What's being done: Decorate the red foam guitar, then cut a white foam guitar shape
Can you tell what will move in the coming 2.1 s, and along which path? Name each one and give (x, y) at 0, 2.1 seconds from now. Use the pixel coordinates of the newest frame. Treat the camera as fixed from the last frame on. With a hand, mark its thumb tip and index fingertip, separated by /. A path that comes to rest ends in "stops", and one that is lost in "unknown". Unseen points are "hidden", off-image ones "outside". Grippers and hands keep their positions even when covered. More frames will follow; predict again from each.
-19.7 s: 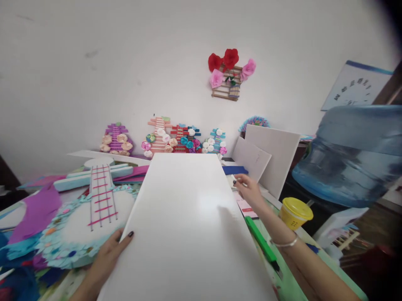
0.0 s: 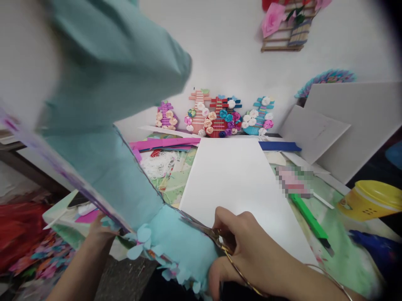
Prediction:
right hand: (202, 296)/(223, 243) (224, 254)/(209, 218)

